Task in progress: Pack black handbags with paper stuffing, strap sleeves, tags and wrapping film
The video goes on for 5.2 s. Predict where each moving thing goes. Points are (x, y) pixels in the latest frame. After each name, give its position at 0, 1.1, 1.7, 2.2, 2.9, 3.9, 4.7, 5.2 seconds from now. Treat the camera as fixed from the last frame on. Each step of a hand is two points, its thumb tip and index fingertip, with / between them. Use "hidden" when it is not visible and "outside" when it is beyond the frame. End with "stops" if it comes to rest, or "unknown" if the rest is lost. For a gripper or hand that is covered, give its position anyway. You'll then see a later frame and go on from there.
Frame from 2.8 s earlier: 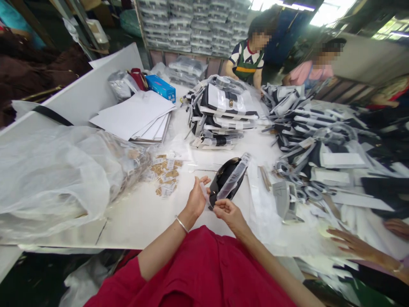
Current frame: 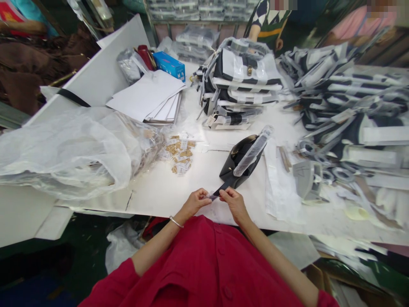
black handbag: (242, 162) (245, 159) (242, 160) (242, 159) (242, 159) (256, 162) (258, 164) (247, 164)
small clear plastic strap sleeve: (212, 198) (224, 187) (226, 183) (230, 185) (222, 191) (228, 193) (229, 194) (228, 186)
left hand: (213, 201)/(209, 198) (231, 176)/(226, 180) (226, 183)/(227, 182) (225, 189)/(231, 183) (216, 184)/(216, 187) (240, 184)/(233, 188) (242, 185)/(235, 189) (235, 186)/(233, 189)
right hand: (221, 190)/(222, 197) (234, 181)/(232, 182) (229, 178)/(230, 181) (231, 177)/(232, 182) (231, 177)/(233, 182) (331, 191)/(327, 195) (321, 204)/(322, 208) (304, 213)/(304, 215)

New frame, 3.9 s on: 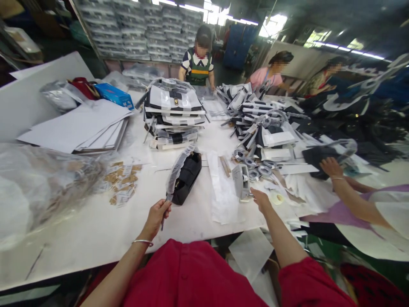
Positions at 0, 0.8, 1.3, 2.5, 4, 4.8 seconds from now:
black handbag: (186, 177) (187, 177) (181, 179) (178, 178) (173, 178) (178, 177)
left hand: (172, 201)/(170, 207) (175, 202)/(172, 207) (171, 203)/(171, 208) (170, 206)/(169, 212) (165, 206)/(167, 210) (169, 214)/(171, 219)
right hand: (251, 188)/(252, 191) (249, 200)/(252, 203) (234, 213)/(237, 215) (169, 205)/(173, 206) (166, 204)/(170, 206) (167, 196)/(167, 202)

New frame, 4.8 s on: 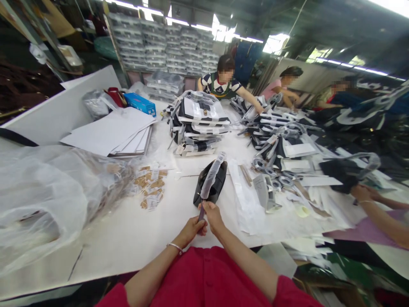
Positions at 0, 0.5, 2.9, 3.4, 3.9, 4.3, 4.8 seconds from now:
black handbag: (210, 182) (214, 187) (215, 187) (221, 191) (208, 207) (205, 203) (204, 196)
small clear plastic strap sleeve: (201, 217) (201, 209) hidden hidden (238, 223) (234, 220) (236, 210)
left hand: (206, 219)/(205, 225) (195, 233)/(191, 238) (215, 204)/(215, 208) (219, 185)/(219, 176) (210, 180)/(208, 181) (211, 185)/(211, 177) (207, 201)/(206, 193)
right hand: (203, 201)/(201, 208) (219, 202)/(219, 207) unknown

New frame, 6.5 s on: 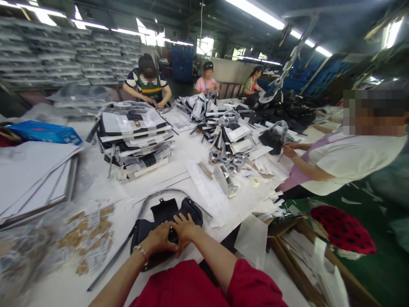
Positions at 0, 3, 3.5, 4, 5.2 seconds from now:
black handbag: (166, 226) (174, 226) (165, 234) (156, 234) (166, 227)
white translucent wrapping sheet: hidden hidden (183, 208) (159, 228) (167, 228)

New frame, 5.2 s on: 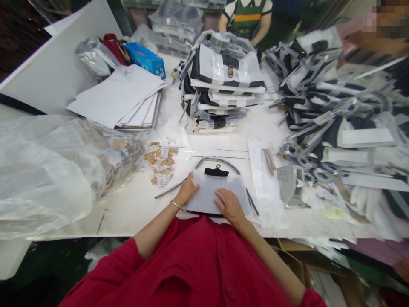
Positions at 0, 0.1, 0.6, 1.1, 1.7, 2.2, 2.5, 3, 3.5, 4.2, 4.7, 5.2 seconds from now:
left hand: (197, 186)/(196, 177) (197, 185)/(196, 176) (196, 187)/(196, 172) (216, 216)/(217, 209) (215, 208)/(217, 205) (211, 220)/(218, 201) (210, 218)/(218, 209) (210, 216)/(217, 208) (210, 212)/(215, 207) (212, 213)/(217, 206) (213, 209)/(219, 204) (213, 207)/(214, 204)
right hand: (216, 199)/(215, 193) (216, 200)/(215, 193) (217, 201)/(215, 194) (218, 199)/(215, 194) (221, 211)/(218, 200) (220, 203)/(218, 197) (222, 203)/(219, 196) (223, 204)/(218, 195) (221, 206)/(216, 200) (218, 209)/(216, 199) (218, 217)/(215, 201) (217, 217)/(216, 200)

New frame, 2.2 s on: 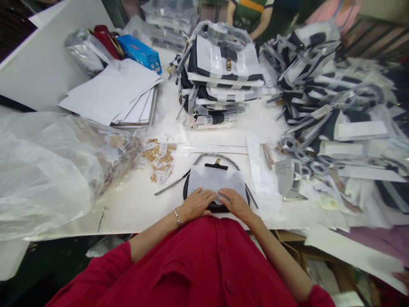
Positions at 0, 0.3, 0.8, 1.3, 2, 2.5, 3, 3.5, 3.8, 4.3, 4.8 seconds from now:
left hand: (212, 215)/(218, 196) (210, 212)/(218, 204) (210, 211)/(217, 203) (211, 207)/(215, 202) (212, 208)/(217, 201) (213, 204)/(219, 198) (213, 202)/(215, 199) (215, 203)/(218, 200) (215, 202)/(215, 203) (214, 202)/(217, 199) (216, 208)/(219, 201)
right hand: (220, 198)/(218, 192) (222, 198)/(218, 191) (223, 198)/(218, 190) (221, 201)/(216, 195) (218, 204)/(216, 194) (218, 212)/(215, 196) (217, 212)/(216, 195) (220, 203)/(214, 195) (218, 188)/(215, 190) (217, 180)/(214, 178) (215, 159)/(218, 154)

